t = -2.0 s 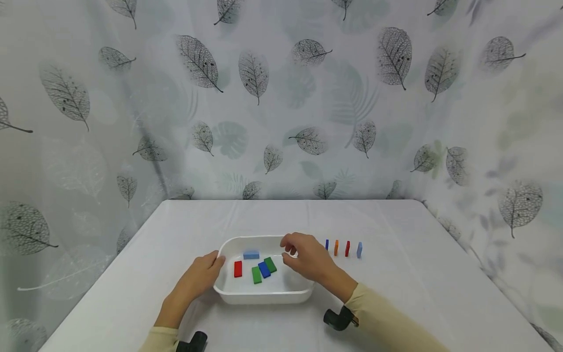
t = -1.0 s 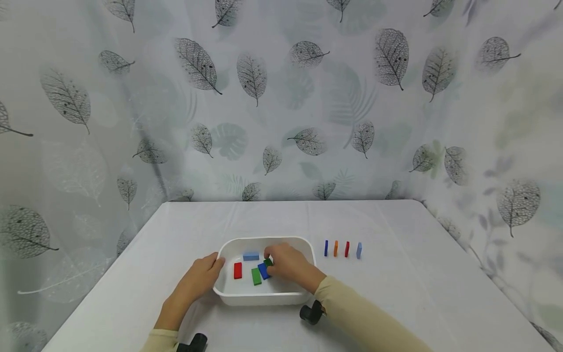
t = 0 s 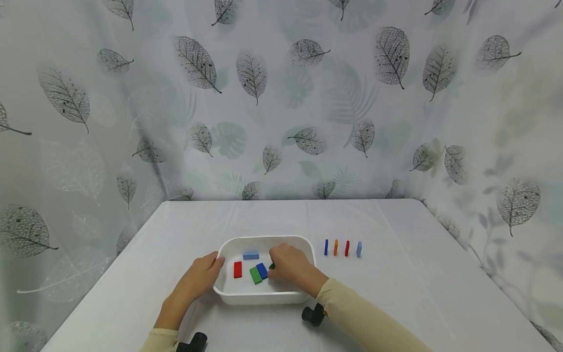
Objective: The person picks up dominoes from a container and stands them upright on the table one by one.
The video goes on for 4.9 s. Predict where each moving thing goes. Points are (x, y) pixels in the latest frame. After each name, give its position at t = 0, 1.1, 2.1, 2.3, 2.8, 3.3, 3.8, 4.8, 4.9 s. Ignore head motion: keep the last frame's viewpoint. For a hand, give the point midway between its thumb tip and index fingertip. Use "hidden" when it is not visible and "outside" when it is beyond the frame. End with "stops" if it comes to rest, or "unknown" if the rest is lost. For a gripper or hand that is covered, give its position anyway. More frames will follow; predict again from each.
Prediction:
dark green domino: (273, 266) (273, 261) (291, 246) (299, 241) (316, 236) (337, 232) (354, 232) (372, 240) (372, 241)
right hand: (274, 271) (270, 266) (290, 248) (297, 245) (316, 239) (335, 234) (355, 232) (373, 237) (374, 238)

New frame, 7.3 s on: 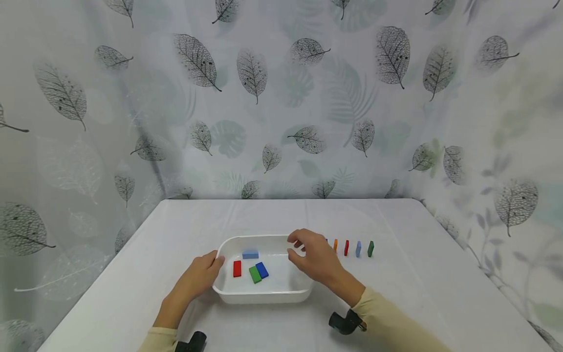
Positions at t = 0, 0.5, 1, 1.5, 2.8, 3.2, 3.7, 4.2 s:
dark blue domino: (262, 270) (262, 270) (262, 270) (261, 268) (262, 267) (261, 262) (270, 251) (288, 242)
right hand: (290, 247) (268, 255) (260, 262) (261, 271) (262, 271) (260, 267) (271, 254) (288, 247)

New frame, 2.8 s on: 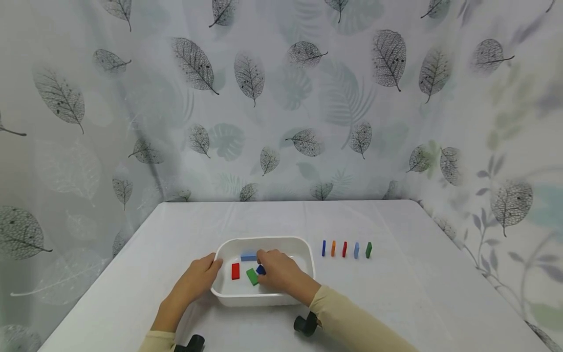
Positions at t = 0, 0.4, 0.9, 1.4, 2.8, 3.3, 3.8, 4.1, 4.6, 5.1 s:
dark blue domino: (260, 270) (260, 265) (269, 254) (287, 245) (348, 230) (367, 230) (377, 233) (378, 238) (378, 245) (378, 248)
right hand: (261, 274) (259, 270) (269, 257) (287, 250) (349, 231) (368, 230) (379, 232) (381, 238) (380, 246) (380, 247)

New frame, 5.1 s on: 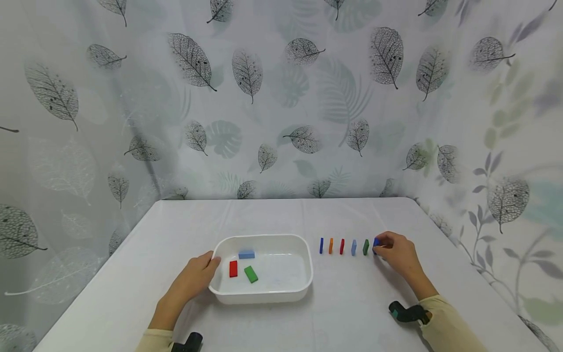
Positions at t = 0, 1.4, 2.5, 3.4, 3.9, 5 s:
right hand: (378, 245) (336, 233) (249, 262) (252, 277) stops

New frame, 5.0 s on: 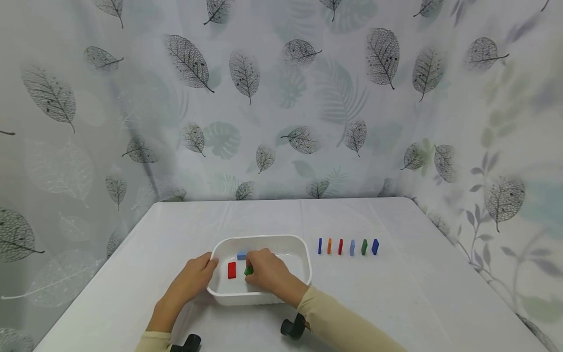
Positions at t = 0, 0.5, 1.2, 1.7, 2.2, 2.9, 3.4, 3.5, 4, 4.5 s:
light green domino: (249, 270) (248, 265) (268, 246) (298, 235) (327, 227) (368, 226) (383, 231) (385, 232) (388, 239) (387, 243)
right hand: (251, 276) (247, 270) (266, 251) (297, 239) (328, 231) (369, 227) (385, 230) (386, 232) (390, 239) (390, 243)

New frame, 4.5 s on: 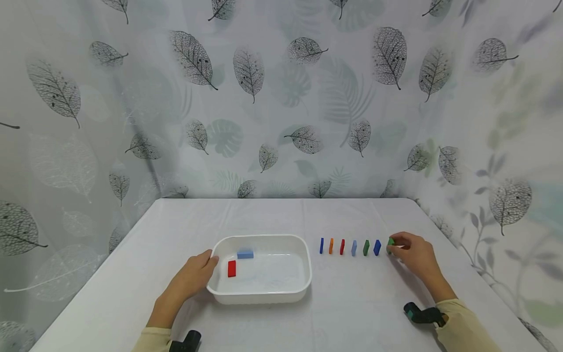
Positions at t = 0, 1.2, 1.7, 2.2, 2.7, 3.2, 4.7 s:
right hand: (392, 245) (393, 245) (368, 223) (298, 239) (268, 247) (241, 268) (235, 273)

